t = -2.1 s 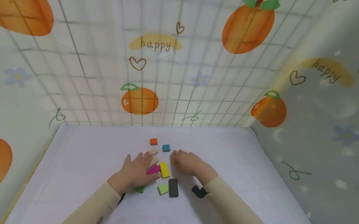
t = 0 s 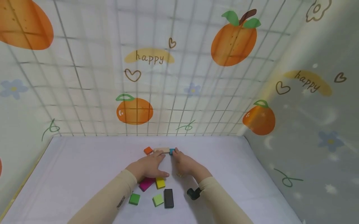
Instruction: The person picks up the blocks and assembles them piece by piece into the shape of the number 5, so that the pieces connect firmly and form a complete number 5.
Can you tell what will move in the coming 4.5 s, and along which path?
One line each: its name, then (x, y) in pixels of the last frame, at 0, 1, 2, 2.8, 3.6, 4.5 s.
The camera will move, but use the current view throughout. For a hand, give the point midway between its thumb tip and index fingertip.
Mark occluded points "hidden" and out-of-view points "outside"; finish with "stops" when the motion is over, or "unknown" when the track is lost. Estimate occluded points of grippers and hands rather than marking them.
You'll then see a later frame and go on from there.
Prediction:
yellow block: (160, 182) (160, 182) (157, 178) (151, 178) (146, 161) (148, 153)
left hand: (179, 162) (168, 153) (158, 172) (165, 177) (170, 170) (171, 166)
right hand: (186, 154) (181, 157) (170, 178) (168, 163) (177, 154) (178, 155)

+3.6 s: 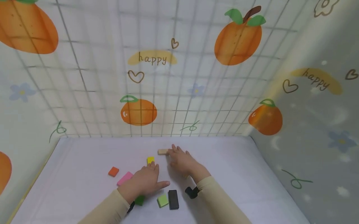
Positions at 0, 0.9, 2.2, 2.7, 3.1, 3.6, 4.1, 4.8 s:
yellow block: (151, 162) (153, 154) (155, 152) (156, 150) (157, 151) (157, 156) (157, 154) (155, 153)
left hand: (174, 171) (175, 166) (179, 161) (179, 156) (178, 156) (175, 154) (175, 157) (164, 187)

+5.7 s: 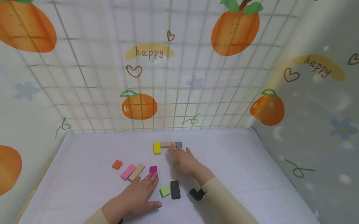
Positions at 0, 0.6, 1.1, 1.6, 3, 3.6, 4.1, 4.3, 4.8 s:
magenta block: (153, 172) (156, 171) (156, 169) (158, 165) hidden (158, 157) stops
left hand: (173, 189) (171, 189) (161, 169) unknown
right hand: (182, 153) (173, 171) (170, 170) (171, 169) (170, 166) stops

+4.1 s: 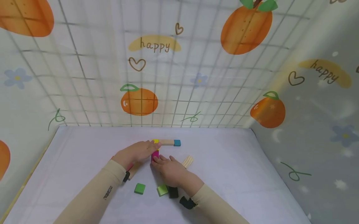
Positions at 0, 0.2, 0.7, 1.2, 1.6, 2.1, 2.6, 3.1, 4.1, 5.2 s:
long plain wooden block: (134, 171) (134, 171) (134, 171) (134, 171) (135, 170) (137, 169) (160, 175) (166, 172) (167, 165) (168, 160)

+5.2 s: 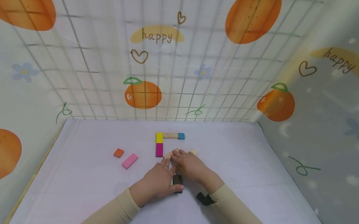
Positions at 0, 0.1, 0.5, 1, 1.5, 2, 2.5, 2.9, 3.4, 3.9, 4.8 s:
striped wood-grain block: (193, 153) (193, 153) (193, 153) (193, 153) (193, 153) (193, 153) (193, 153) (191, 156) (193, 157) (190, 181) hidden
light pink block: (130, 161) (130, 161) (130, 161) (130, 161) (130, 161) (130, 161) (130, 161) (130, 161) (130, 161) (130, 161) (137, 160)
small light green block: (166, 183) (166, 183) (166, 183) (166, 183) (166, 183) (166, 183) (166, 183) (166, 183) (166, 183) (166, 183) (174, 172)

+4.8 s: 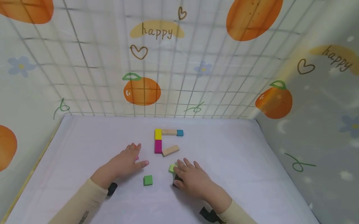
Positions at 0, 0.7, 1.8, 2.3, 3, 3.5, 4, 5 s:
light pink block: (136, 157) (129, 160) stops
small light green block: (173, 169) (185, 157) (184, 149) stops
left hand: (157, 153) (170, 167) (180, 158) unknown
right hand: (185, 172) (197, 161) (196, 155) (197, 153) (196, 152) (194, 153) (195, 154) (201, 181)

